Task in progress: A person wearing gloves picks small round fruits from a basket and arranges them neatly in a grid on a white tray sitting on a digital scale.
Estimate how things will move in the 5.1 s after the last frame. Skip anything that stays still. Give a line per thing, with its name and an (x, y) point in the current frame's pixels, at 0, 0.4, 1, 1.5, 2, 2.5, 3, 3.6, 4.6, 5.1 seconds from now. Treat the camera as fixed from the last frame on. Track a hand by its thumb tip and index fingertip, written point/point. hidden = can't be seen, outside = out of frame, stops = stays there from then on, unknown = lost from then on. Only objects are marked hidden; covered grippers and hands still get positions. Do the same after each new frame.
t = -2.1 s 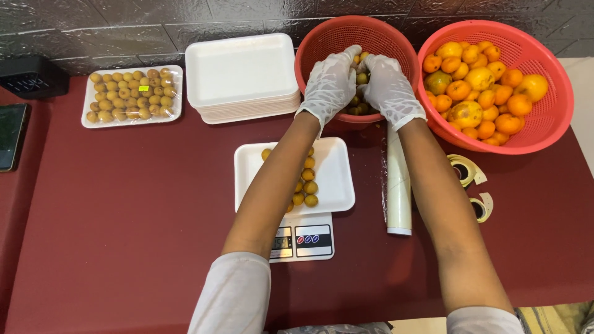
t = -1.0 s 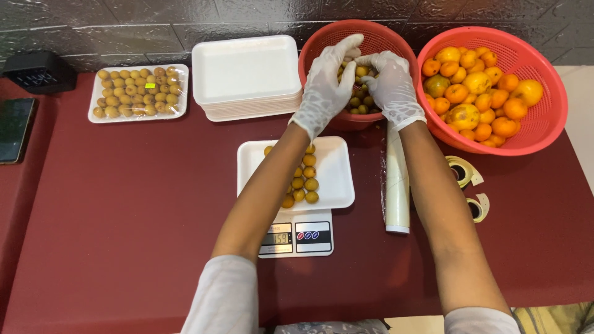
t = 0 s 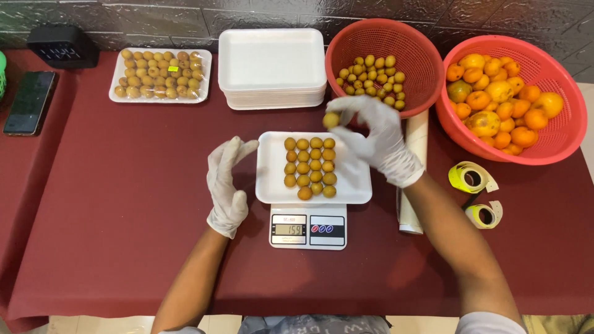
small round yellow fruit: (331, 120) (298, 174) (288, 191) stops
left hand: (240, 203)/(237, 140) (248, 216)/(254, 156) (256, 209)/(272, 165) (262, 208)/(280, 168) (269, 204)/(284, 169) (268, 203)/(283, 169) (266, 203)/(282, 170) (254, 192)/(262, 156) (345, 98)/(357, 72) (391, 67)/(377, 64)
right hand: (325, 126)/(330, 104) (296, 179)/(293, 164) (286, 198)/(281, 184) (287, 199)/(288, 186) (293, 193)/(290, 182) (310, 180)/(303, 171) (314, 177)/(305, 171) (323, 152)/(312, 142) (383, 75)/(387, 70) (388, 91)/(395, 86)

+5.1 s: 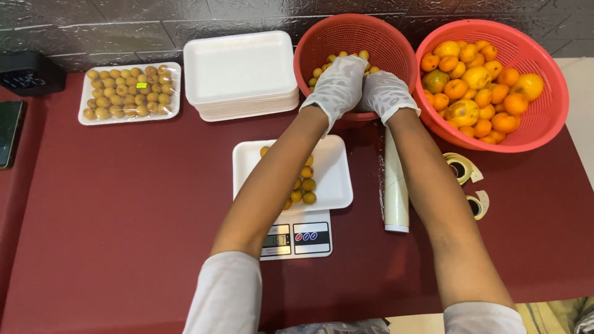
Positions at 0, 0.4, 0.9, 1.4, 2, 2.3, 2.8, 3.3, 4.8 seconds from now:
small round yellow fruit: hidden hidden hidden hidden (357, 60) (364, 58) (316, 136) (321, 147) (321, 149)
left hand: (365, 63)/(352, 60) (353, 92)/(357, 88) (355, 90)/(356, 88) (354, 87)/(358, 83) (344, 63)/(356, 39) (255, 114)/(262, 88) (280, 156)/(286, 122) (301, 168)/(316, 127) (299, 165)/(313, 127)
right hand: (363, 89)/(371, 83) (364, 87)/(369, 83) (365, 87)/(367, 85) (368, 86)/(366, 86) (357, 76)/(356, 64) (361, 67)/(357, 44) (319, 141)/(313, 117) (321, 154)/(311, 129) (323, 156)/(316, 128)

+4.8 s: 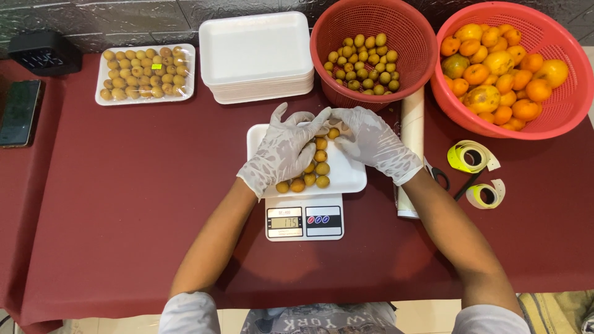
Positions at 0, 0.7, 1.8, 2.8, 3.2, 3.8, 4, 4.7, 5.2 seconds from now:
small round yellow fruit: (282, 186) (282, 186) (282, 186) (282, 186) (282, 186) (282, 186) (282, 186) (284, 170) (283, 169)
small yellow fruit with a dark spot: hidden hidden hidden hidden hidden (361, 71) (358, 87) (340, 132) (335, 139)
left hand: (311, 149)/(326, 110) (309, 149)/(325, 110) (364, 50)/(381, 38) (356, 66)/(356, 68) (350, 45)/(364, 18) (348, 74)/(353, 35) (349, 95)/(352, 57) (317, 127)/(330, 109) (299, 119)/(314, 108)
right hand: (335, 140)/(328, 111) (335, 139)/(329, 113) (361, 75)/(361, 71) (360, 87)/(359, 82) (362, 66)/(357, 55) (356, 77)/(366, 60) (354, 92)/(363, 75) (343, 139)/(339, 122) (339, 146)/(340, 135)

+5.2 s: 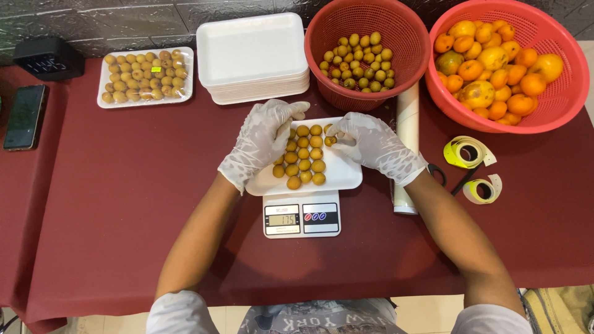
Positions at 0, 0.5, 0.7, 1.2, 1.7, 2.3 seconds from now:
left hand: (293, 121)/(307, 110) (284, 118)/(299, 107) (280, 120)/(293, 106) (260, 137)/(266, 116) (255, 152)/(259, 131) (261, 162)/(262, 140)

